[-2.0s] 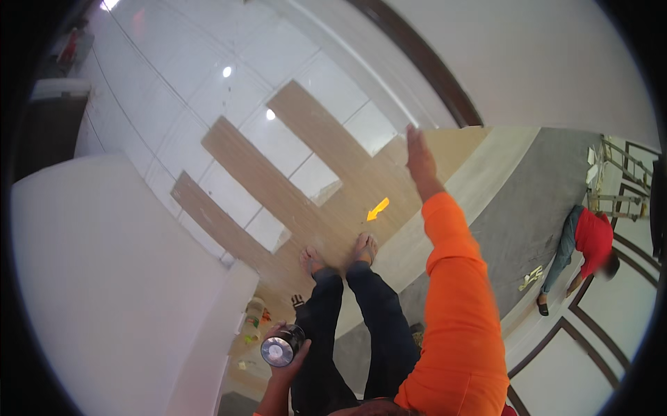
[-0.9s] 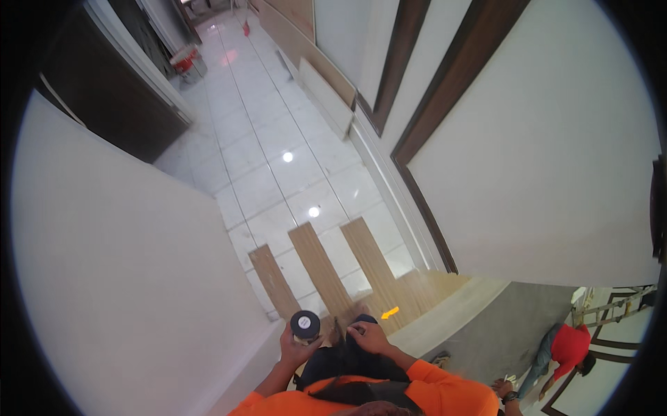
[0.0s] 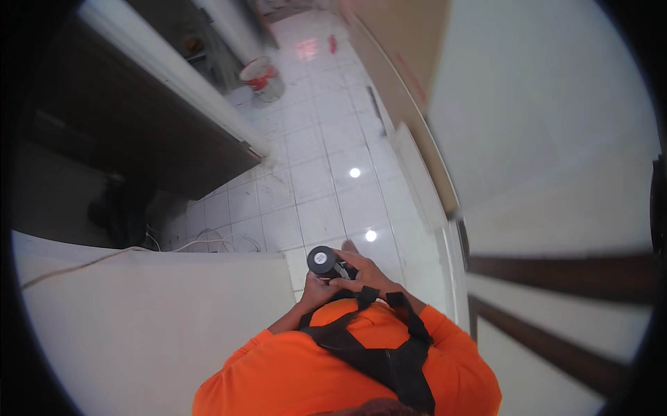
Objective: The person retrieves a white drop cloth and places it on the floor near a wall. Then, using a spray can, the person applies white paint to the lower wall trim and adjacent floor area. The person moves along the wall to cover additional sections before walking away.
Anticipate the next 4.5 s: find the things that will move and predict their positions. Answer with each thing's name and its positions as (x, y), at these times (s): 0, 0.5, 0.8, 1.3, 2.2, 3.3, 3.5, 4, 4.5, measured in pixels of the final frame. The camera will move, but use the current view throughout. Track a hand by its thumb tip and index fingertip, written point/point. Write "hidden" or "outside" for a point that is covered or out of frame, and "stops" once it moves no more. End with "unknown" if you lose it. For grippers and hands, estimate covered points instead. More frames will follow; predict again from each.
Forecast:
black spray paint can: (331, 267) (291, 146) (264, 124) (248, 82) (207, 95) (168, 97) (157, 105) (158, 112) (159, 118)
black spray can cap: (321, 260) (289, 141) (258, 122) (245, 81) (204, 98) (166, 98) (157, 106) (156, 114) (158, 119)
left hand: (345, 280)/(339, 262) (307, 149)/(292, 144) (280, 118)/(266, 125) (258, 75)/(245, 83) (214, 87)/(208, 96) (172, 91)/(169, 96) (163, 99)/(159, 104) (162, 106)/(159, 112) (164, 112)/(160, 118)
right hand: (332, 283)/(331, 248) (358, 135)/(362, 132) (336, 76)/(339, 75) (359, 84)/(368, 87) (260, 62)/(263, 62) (242, 63)/(247, 61) (217, 71)/(222, 70) (211, 76)/(215, 75) (185, 79)/(186, 79)

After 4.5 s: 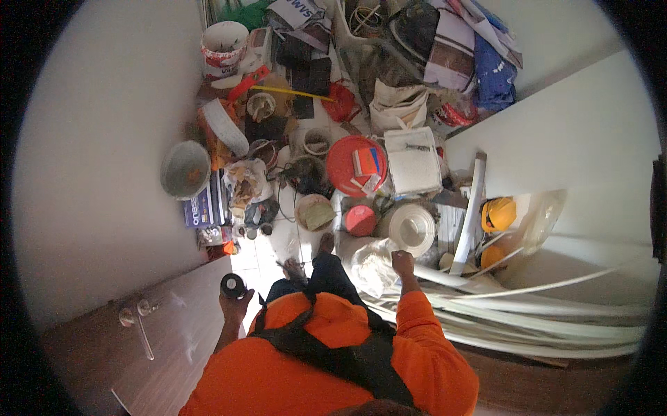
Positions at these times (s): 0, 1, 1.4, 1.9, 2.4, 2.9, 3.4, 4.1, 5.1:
black spray paint can: (235, 288) (241, 294) (246, 287) (247, 262) (241, 238) (243, 225) (310, 285) (338, 402) outside
black spray can cap: (232, 285) (224, 293) (229, 288) (230, 261) (228, 237) (230, 223) (299, 276) (344, 398) outside
white sack drop cloth: (398, 107) (403, 107) (399, 105) (413, 98) (491, 78) (544, 232) (378, 393) outside outside
second white sack: hidden hidden hidden (385, 113) (414, 131) (400, 156) (400, 156) (400, 156) hidden
left hand: (252, 293)/(238, 283) (257, 295)/(231, 288) (263, 286)/(237, 278) (263, 264)/(240, 252) (262, 245)/(245, 230) (254, 239)/(251, 215) (307, 301)/(324, 286) (324, 401)/(350, 406) outside
right hand: (392, 255)/(393, 255) (393, 124)/(398, 126) (415, 119)/(420, 121) (471, 91)/(468, 97) (566, 93)/(555, 92) (574, 353)/(578, 341) outside outside (202, 407)/(200, 404)

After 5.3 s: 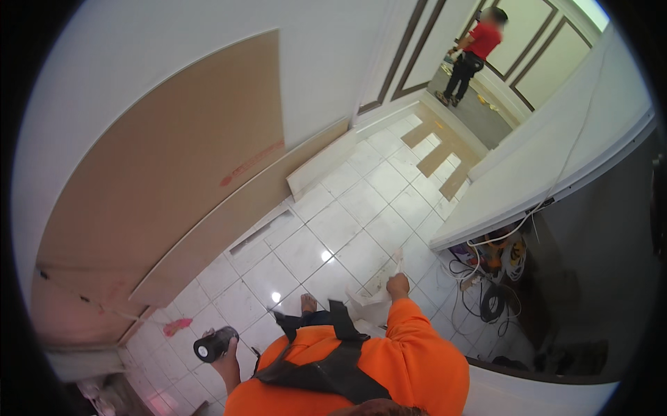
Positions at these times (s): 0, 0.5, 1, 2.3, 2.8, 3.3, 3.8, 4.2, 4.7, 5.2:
black spray paint can: (219, 342) (266, 225) (333, 149) (426, 144) (442, 143) (428, 152) (431, 152) (433, 154) (380, 150) (358, 176)
black spray can cap: (205, 349) (259, 222) (335, 142) (429, 138) (441, 137) (422, 144) (426, 143) (429, 146) (381, 146) (357, 172)
white sack drop cloth: (375, 291) (391, 235) (422, 182) (404, 142) stops
left hand: (234, 342)/(208, 332) (281, 231)/(260, 217) (344, 160)/(329, 144) (436, 145)/(419, 145) (451, 145)/(436, 144) (436, 154)/(422, 153) (441, 152)/(427, 152) (441, 152)/(428, 153) (388, 150)/(378, 149) (363, 171)/(358, 175)
right hand: (392, 280)/(395, 281) (408, 202)/(409, 202) (426, 155)/(423, 156) (426, 118)/(424, 116) (463, 156)/(458, 158) (455, 151)/(454, 155) (458, 145)/(457, 148) (460, 144)/(459, 148) (435, 132)/(436, 136) (411, 134)/(410, 130)

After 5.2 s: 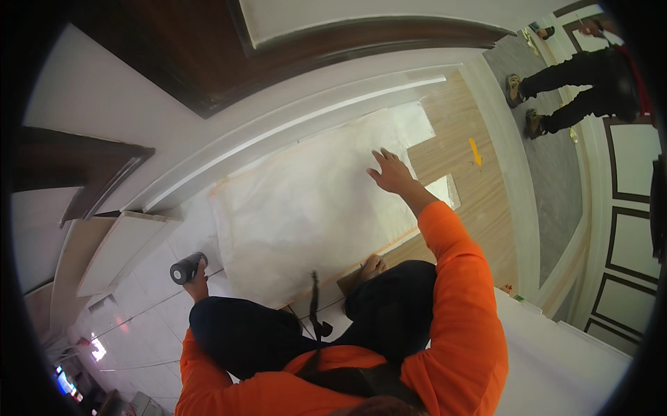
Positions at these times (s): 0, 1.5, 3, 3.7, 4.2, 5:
white sack drop cloth: (313, 208) (342, 196) (366, 179) (379, 169) (380, 169) (371, 173)
left hand: (201, 263)/(194, 263) (296, 175)/(285, 157) (317, 170)/(302, 152) (330, 168)/(314, 150) (327, 163)/(310, 145) (309, 172)/(290, 154)
right hand: (368, 170)/(374, 150) (368, 126)/(378, 113) unknown

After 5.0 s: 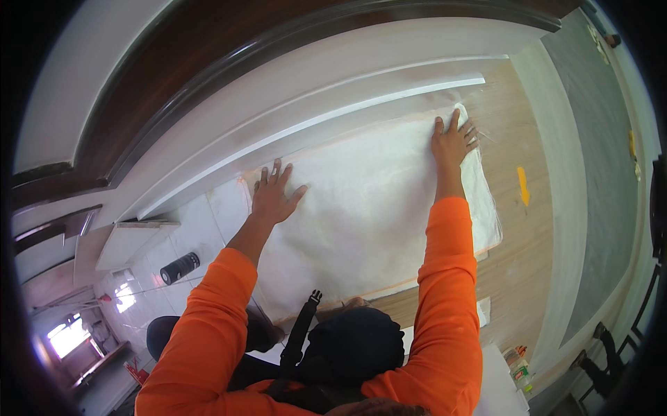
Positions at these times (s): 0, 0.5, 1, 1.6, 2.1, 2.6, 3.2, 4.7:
left hand: (303, 190)/(287, 165) (297, 197)/(281, 174) (298, 188)/(280, 168) (315, 189)/(299, 161) (318, 188)/(298, 158) (297, 188)/(276, 168) (279, 192)/(257, 175) (282, 201)/(257, 177)
right hand: (439, 118)/(460, 109) (396, 136)/(409, 118) (376, 138)/(390, 121) (355, 148)/(362, 130) (347, 152)/(353, 133) (325, 165)/(330, 142) (320, 164)/(329, 141) (400, 138)/(420, 125)

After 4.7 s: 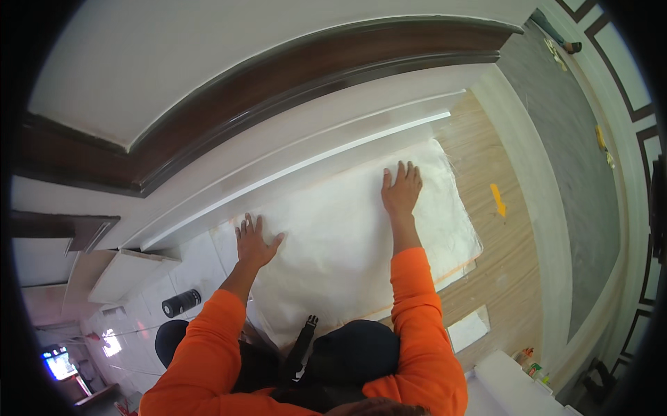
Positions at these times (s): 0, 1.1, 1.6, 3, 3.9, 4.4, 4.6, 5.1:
black spray paint can: (184, 302) (184, 302) (184, 302) (285, 224) (372, 250) (367, 231) (356, 237) (362, 239)
black spray can cap: (170, 308) (170, 308) hidden (182, 212) (230, 262) (263, 299) (297, 307) (314, 307)
left hand: (283, 237)/(258, 216) (295, 235)/(270, 210) (200, 271)/(186, 232) (195, 186)/(185, 156) (252, 268)/(248, 229) (281, 294)/(290, 250) (318, 289)/(329, 254) (347, 302)/(350, 266)
right hand: (386, 173)/(401, 160) (429, 153)/(440, 141) (375, 234)/(381, 219) (292, 267)/(280, 199) (381, 254)/(413, 207) (385, 253)/(381, 188) (383, 258)/(359, 196) (379, 262)/(391, 181)

